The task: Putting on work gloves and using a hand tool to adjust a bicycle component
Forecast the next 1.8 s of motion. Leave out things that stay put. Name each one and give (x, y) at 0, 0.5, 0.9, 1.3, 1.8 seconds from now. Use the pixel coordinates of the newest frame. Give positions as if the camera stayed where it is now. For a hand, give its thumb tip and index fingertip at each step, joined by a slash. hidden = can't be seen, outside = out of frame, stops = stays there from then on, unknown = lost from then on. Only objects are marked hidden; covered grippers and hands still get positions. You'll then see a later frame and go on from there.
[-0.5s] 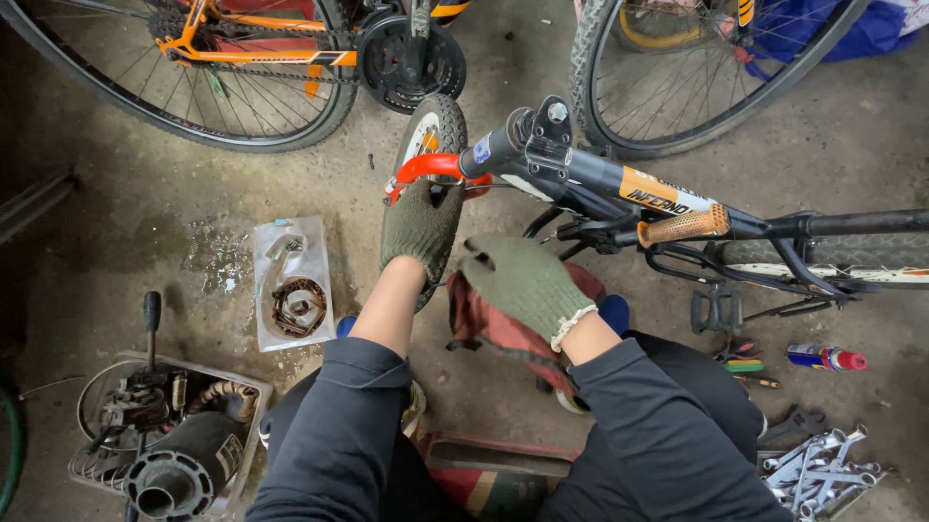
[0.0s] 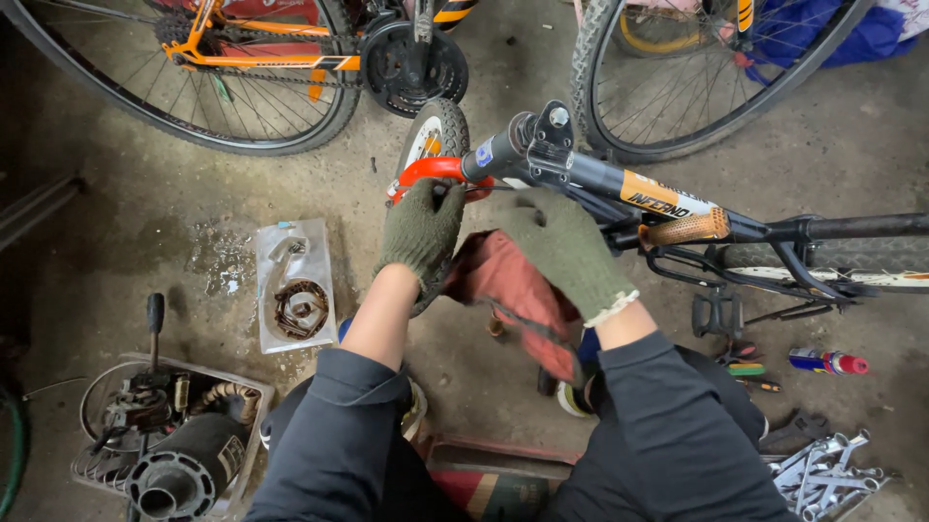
red cloth rag: (511, 294) (540, 333) (517, 261) (485, 271) (693, 203)
metal brake lever: hidden (437, 245) (450, 226) (458, 226) (448, 243)
left hand: (465, 192)/(452, 198) (445, 171)/(465, 175) (470, 177)/(467, 186) (464, 182)/(482, 173) (414, 172)/(443, 158)
right hand: (506, 218)/(509, 203) (508, 271)/(512, 262) (574, 173)/(563, 166) (476, 245)/(485, 204) (803, 160)/(791, 172)

